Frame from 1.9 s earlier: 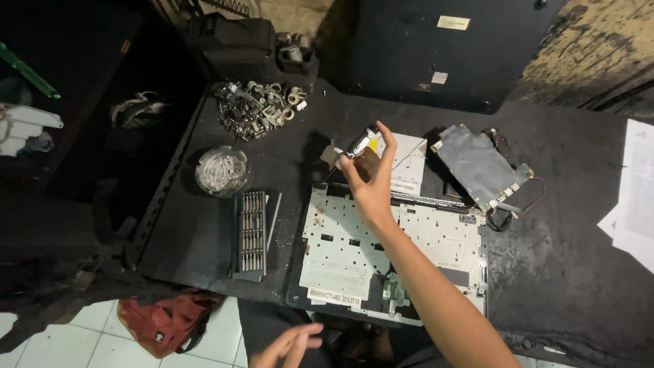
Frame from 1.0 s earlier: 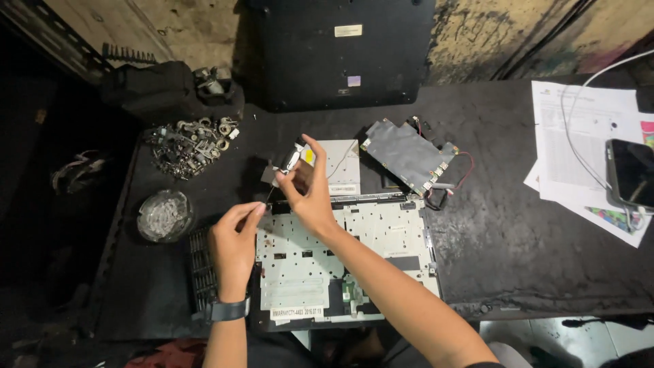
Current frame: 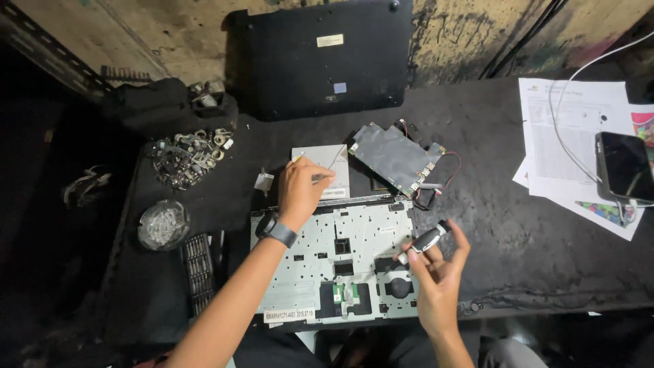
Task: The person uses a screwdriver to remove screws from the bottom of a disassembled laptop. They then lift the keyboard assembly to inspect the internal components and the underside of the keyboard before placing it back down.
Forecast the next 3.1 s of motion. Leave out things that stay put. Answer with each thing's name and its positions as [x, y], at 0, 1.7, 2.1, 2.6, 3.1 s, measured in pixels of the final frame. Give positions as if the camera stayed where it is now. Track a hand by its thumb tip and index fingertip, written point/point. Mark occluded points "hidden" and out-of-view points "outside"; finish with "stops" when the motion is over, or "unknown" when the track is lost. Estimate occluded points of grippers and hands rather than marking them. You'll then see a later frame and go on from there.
black and white screwdriver: [425, 241] [431, 311] [434, 312] [434, 318] [438, 334]
left hand: [332, 180]/[334, 176] [264, 348]/[252, 315] [271, 345]/[278, 303] [272, 353]/[277, 309] outside/[274, 324]
right hand: [412, 256]/[446, 224] [406, 331]/[406, 299] [409, 327]/[407, 295] [410, 329]/[409, 300] [411, 342]/[408, 314]

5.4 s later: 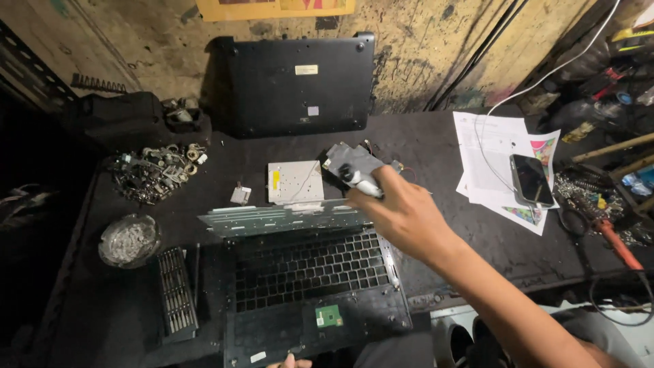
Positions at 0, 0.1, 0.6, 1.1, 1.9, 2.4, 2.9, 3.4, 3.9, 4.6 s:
black and white screwdriver: [364, 184] [388, 171] [477, 169] [466, 185] [448, 211] [410, 303] [402, 297] [435, 345] [398, 366] outside
silver metal keyboard backplate: [291, 217] [296, 208] [414, 153] [401, 161] [382, 186] stops
right hand: [359, 199]/[352, 196] [371, 187]/[364, 184] [471, 166]/[458, 170] [447, 180]/[436, 182] [428, 218]/[422, 216] [396, 317]/[431, 275] [388, 305]/[418, 276] [423, 351]/[461, 322] [391, 366]/[408, 340] outside/[408, 342]

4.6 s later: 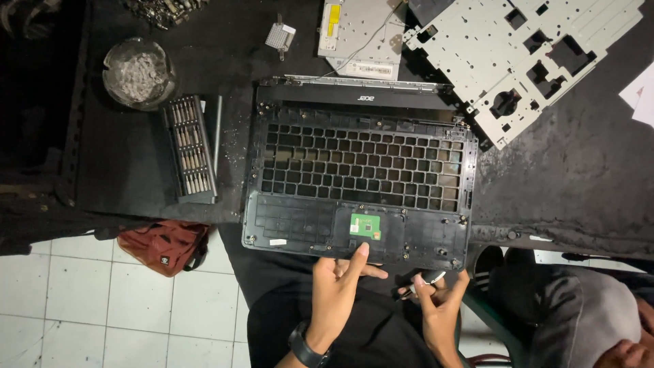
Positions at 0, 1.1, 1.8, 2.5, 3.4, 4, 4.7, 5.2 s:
black and white screwdriver: [427, 282] [427, 283] [429, 281] [429, 283] [433, 280] [431, 283] [445, 281] [458, 279]
black laptop keyboard frame with touchpad: [361, 185] [360, 187] [359, 184] [359, 185] [358, 187] [357, 185] [331, 181] [297, 176]
left hand: [367, 246]/[380, 287] [372, 251]/[360, 291] [402, 256]/[413, 281] [370, 247]/[372, 288] [354, 245]/[348, 287] [364, 257]/[343, 276] unknown
right hand: [418, 281]/[448, 262] [419, 282]/[450, 266] [421, 282]/[452, 263] [419, 283]/[452, 265] [421, 283]/[455, 266] [421, 285]/[455, 268] [426, 268]/[467, 255] [447, 284]/[459, 257]

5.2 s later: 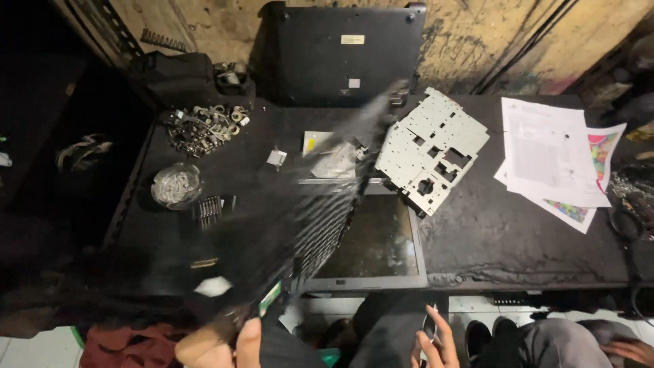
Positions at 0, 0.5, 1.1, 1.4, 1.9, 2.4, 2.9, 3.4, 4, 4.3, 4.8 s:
black and white screwdriver: [429, 327] outside [469, 326] [463, 323] [467, 325] [468, 328] [469, 327] [511, 338] [394, 327] [375, 323] [374, 316]
black laptop keyboard frame with touchpad: [296, 230] [373, 282] [357, 281] [354, 280] [355, 283] [355, 281] [357, 280] [361, 278] [357, 284] [355, 281] [354, 280]
left hand: [254, 316]/[248, 339] [364, 356]/[374, 316] outside [316, 336]/[325, 360] [329, 328]/[343, 354] [350, 328]/[366, 365] [360, 329]/[371, 359] [362, 331]/[377, 352] [344, 326]/[370, 362] [341, 329]/[347, 328] [342, 329]/[343, 367]
right hand: [422, 333]/[426, 308] [478, 348]/outside [445, 332]/[453, 361] [439, 330]/[450, 361] [442, 334]/[449, 361] [444, 337]/[444, 356] [447, 337]/[444, 356] [467, 333]/[468, 329] [381, 358]/[367, 313] [369, 348]/[353, 313] [368, 352]/[348, 308]

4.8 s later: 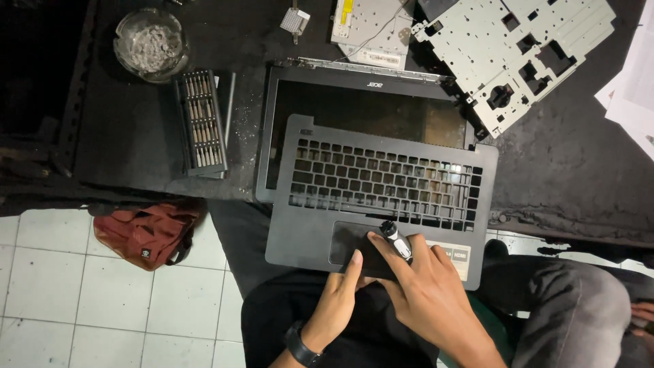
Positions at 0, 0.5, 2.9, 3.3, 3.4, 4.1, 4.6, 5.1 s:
black and white screwdriver: [400, 244] [397, 249] [344, 202] [419, 193] [469, 216] [423, 276] [400, 272] [406, 272]
black laptop keyboard frame with touchpad: [383, 202] [385, 202] [405, 195] [405, 195] [405, 195] [386, 201] [394, 201] [393, 202]
left hand: [360, 253]/[357, 290] [344, 236]/[344, 222] unknown
right hand: [385, 278]/[371, 232] [393, 273]/[374, 236] [391, 228]/[317, 242] [426, 241]/[380, 245] [458, 257]/[419, 252] [393, 270]/[396, 254] [390, 263]/[380, 254] [384, 265]/[381, 253]

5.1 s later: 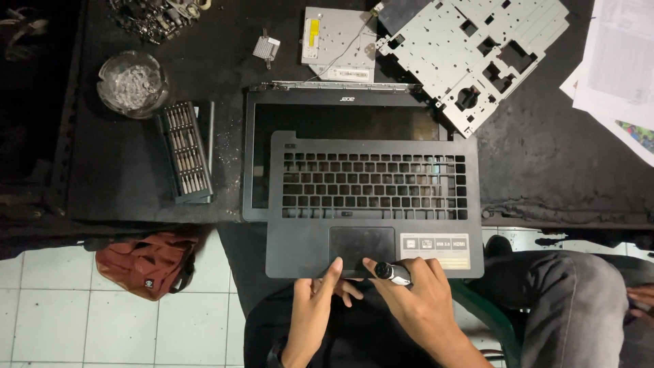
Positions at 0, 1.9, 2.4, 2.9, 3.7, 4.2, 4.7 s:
black and white screwdriver: [394, 274] hidden hidden [455, 307] [456, 292] [441, 289] [430, 285]
left hand: [340, 258]/[360, 278] [354, 267]/[358, 284] [361, 267]/[368, 282] [359, 264]/[369, 287] [359, 252]/[367, 288] [357, 255]/[345, 295] [359, 259]/[367, 283]

